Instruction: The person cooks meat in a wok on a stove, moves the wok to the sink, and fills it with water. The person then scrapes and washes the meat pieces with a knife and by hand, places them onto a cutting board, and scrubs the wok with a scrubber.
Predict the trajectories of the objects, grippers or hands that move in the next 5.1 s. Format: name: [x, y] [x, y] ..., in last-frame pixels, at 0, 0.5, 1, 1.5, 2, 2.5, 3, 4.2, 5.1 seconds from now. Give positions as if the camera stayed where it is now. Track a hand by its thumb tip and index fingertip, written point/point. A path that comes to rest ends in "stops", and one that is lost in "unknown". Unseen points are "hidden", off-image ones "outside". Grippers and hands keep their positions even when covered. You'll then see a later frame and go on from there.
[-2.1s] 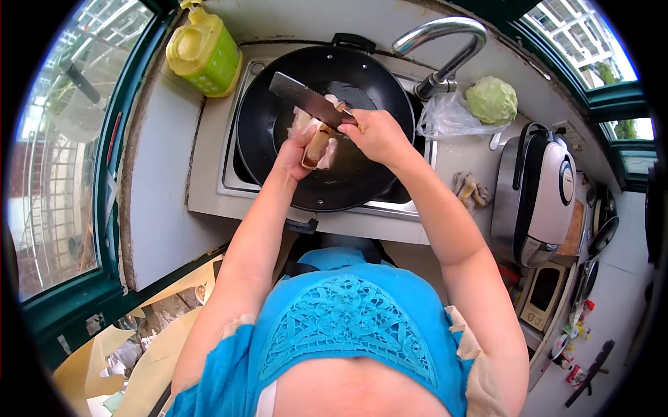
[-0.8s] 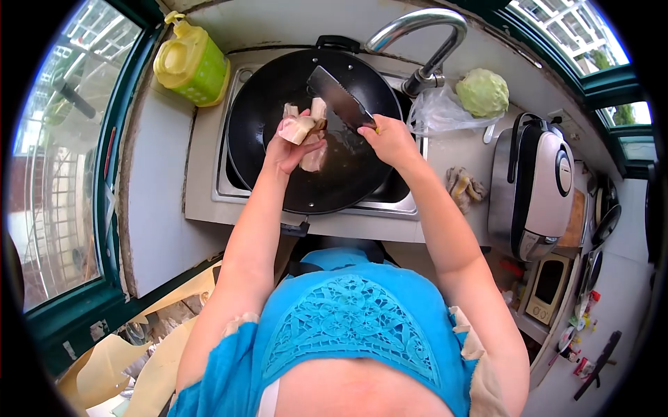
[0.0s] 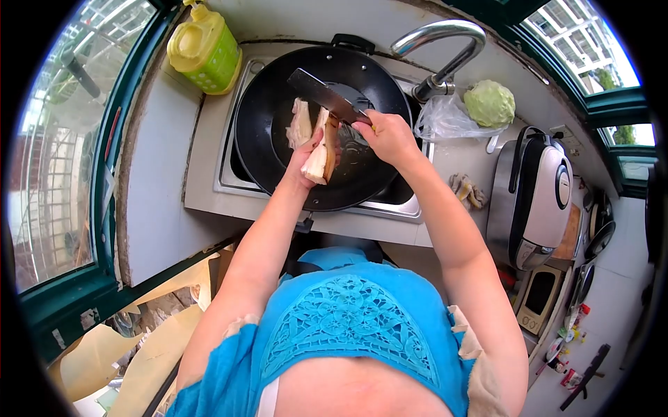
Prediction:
steel cleaver with yellow-green handle: [328, 98] [313, 108] [314, 95] [323, 103] [373, 98] [349, 106] [348, 91] [367, 122] [385, 126]
pork belly strip: [323, 149] [318, 152] [315, 148] [318, 146] [345, 119] [320, 97] [341, 122] [348, 126] [329, 160]
left hand: [318, 127]/[338, 128] [318, 123]/[333, 129] [319, 127]/[333, 131] [317, 120]/[326, 123] [348, 132]/[343, 119] [317, 88]/[313, 80] [336, 130]/[337, 121] [354, 113]/[344, 107] [333, 126]/[327, 120]
right hand: [358, 125]/[369, 126] [352, 124]/[364, 124] [351, 120]/[362, 120] [350, 130]/[355, 128] [392, 123]/[396, 123] [361, 128]/[360, 131] [359, 118]/[359, 121] [375, 142]/[376, 140] [415, 150]/[421, 148]

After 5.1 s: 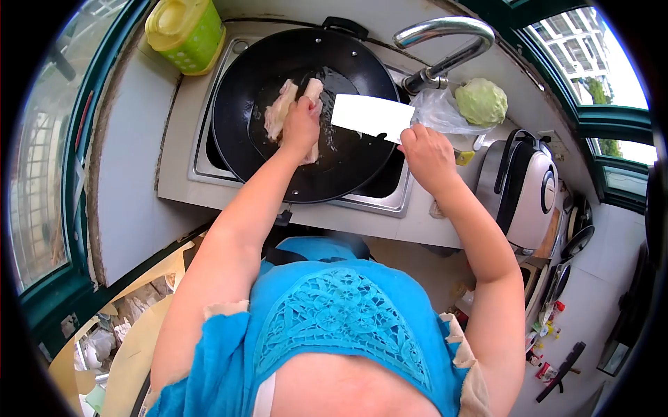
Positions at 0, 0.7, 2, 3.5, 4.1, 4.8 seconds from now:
steel cleaver with yellow-green handle: [376, 118] [450, 134] [448, 159] stops
pork belly strip: [311, 149] [312, 126] [274, 126] [270, 109] [326, 112] [324, 128]
long pork belly strip: [312, 96] [312, 96] [312, 96] [312, 96] [305, 94] [284, 99]
left hand: [317, 113]/[311, 107] [319, 111]/[317, 93] [270, 111]/[265, 104] [275, 105]/[279, 102] [307, 114]/[298, 100] [272, 101]/[274, 83]
right hand: [405, 145]/[411, 144] [447, 173]/[457, 166] [305, 94]/[293, 99] [302, 92]/[288, 96] [328, 126]/[338, 106] [327, 86]/[335, 81]

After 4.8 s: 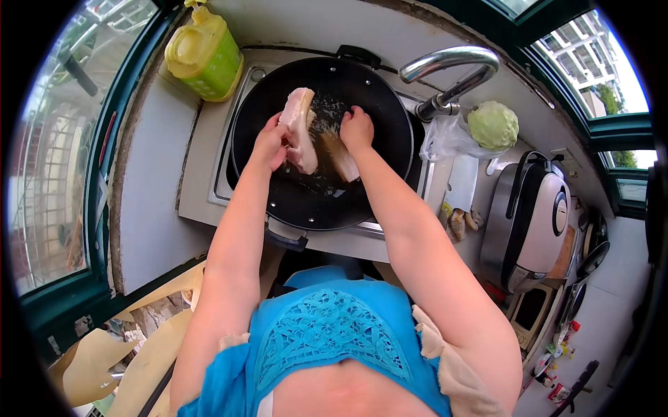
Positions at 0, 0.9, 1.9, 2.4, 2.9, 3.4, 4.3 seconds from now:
pork belly strip: [340, 156] hidden hidden hidden hidden hidden [320, 149]
pork belly strip: hidden hidden hidden [275, 141] [267, 129] [296, 123] [301, 183]
long pork belly strip: [300, 130] [317, 126] [315, 134] [313, 143] [304, 173] [304, 173] [294, 145]
left hand: [289, 131]/[291, 112] [301, 118]/[318, 116] [304, 143]/[292, 124] [283, 129]/[293, 130] [297, 136]/[297, 127] [329, 152]/[324, 124] [308, 157]/[294, 152]
right hand: [342, 115]/[350, 109] [322, 151]/[333, 136] [330, 141]/[334, 122] [323, 176]/[323, 161] [338, 109]/[322, 114] [317, 123]/[332, 111] [331, 164]/[333, 132]

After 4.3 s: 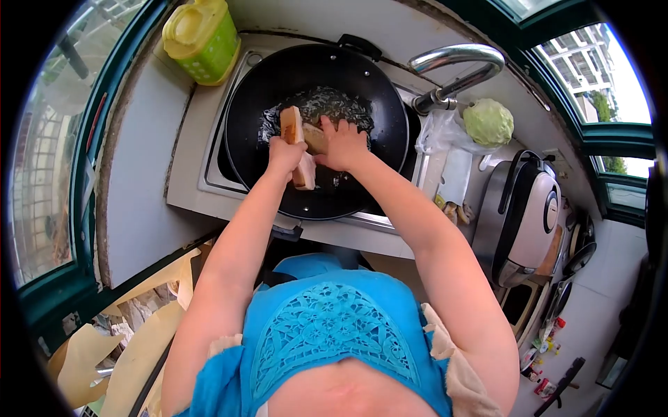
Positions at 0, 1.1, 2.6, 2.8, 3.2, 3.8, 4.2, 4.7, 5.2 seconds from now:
black wok: [316, 131] [316, 131] [311, 124] [314, 123] [327, 119] [338, 121] [315, 134] stops
pork belly strip: [315, 138] [311, 154] [346, 107] [345, 110] [340, 111] [332, 108] [295, 142] stops
pork belly strip: [304, 169] [331, 133] [361, 142] [361, 150] [355, 153] [350, 150] [333, 141] [319, 156] [319, 156]
long pork belly strip: [293, 130] [356, 138] [383, 135] [380, 140] [369, 143] [357, 138] [340, 125] [340, 151] [340, 151]
left hand: [303, 145]/[287, 139] [310, 96]/[326, 107] [248, 195]/[262, 219] [249, 195]/[263, 216] [280, 213]/[288, 233] [314, 228]/[318, 244] [248, 201]/[260, 221] [229, 211]/[241, 234] [330, 84]/[343, 90]
right hand: [327, 153]/[329, 120] [325, 129]/[318, 111] [343, 143]/[342, 120] [344, 149]/[343, 125] [339, 154]/[339, 124] [332, 153]/[335, 123] [336, 152]/[341, 131] [458, 88]/[472, 92] [370, 85]/[356, 89]

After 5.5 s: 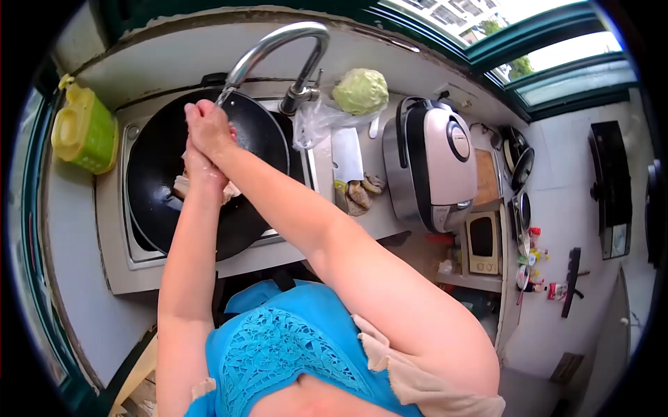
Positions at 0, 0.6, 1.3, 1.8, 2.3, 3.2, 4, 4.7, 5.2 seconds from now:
pork belly strip: [198, 198] [198, 198] [198, 198] [198, 198] [198, 198] [198, 198] [198, 198] [186, 180] [176, 162]
long pork belly strip: [229, 190] [196, 163] [188, 151] [211, 145] [192, 168] [217, 176] [192, 147] [150, 188] [175, 185]
left hand: [191, 123]/[211, 119] [170, 176]/[179, 171] [204, 156]/[181, 138] [226, 173]/[206, 162] [189, 157]/[192, 155] [215, 162]/[204, 148] [208, 146]/[195, 134] [156, 169]/[147, 164] [177, 169]/[172, 159]
right hand: [192, 109]/[193, 124] [225, 200]/[207, 167] [189, 130]/[183, 139] [209, 115]/[219, 113] [183, 139]/[179, 141] [199, 127]/[196, 130] [186, 135]/[194, 132] [199, 183]/[193, 167] [184, 152]/[186, 140]

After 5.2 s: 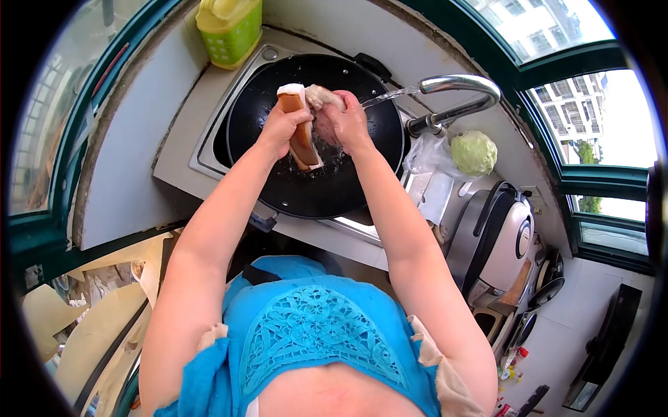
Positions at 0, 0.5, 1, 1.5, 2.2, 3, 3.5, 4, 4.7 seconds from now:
pork belly strip: [294, 141] [294, 141] [294, 141] [294, 141] [294, 141] [319, 116] [359, 98] [372, 108] [359, 106]
pork belly strip: [326, 109] [320, 117] [342, 135] [329, 146] [387, 113] [303, 97] [354, 131] [355, 125] [326, 97]
long pork belly strip: [299, 126] [302, 123] [329, 128] [311, 141] [362, 109] [278, 101] [339, 123] [339, 123] [314, 103]
left hand: [312, 114]/[309, 102] [329, 109]/[319, 101] [350, 122]/[346, 112] [332, 128]/[330, 120] [376, 125]/[374, 107] [301, 107]/[301, 87] [358, 134]/[363, 103] [358, 127]/[354, 86] [337, 96]/[324, 62]
right hand: [325, 105]/[330, 97] [329, 144]/[331, 111] [362, 107]/[350, 101] [339, 121]/[324, 115] [372, 106]/[359, 105] [327, 114]/[321, 108] [369, 89]/[369, 85] [435, 124]/[436, 117] [441, 140]/[447, 127]

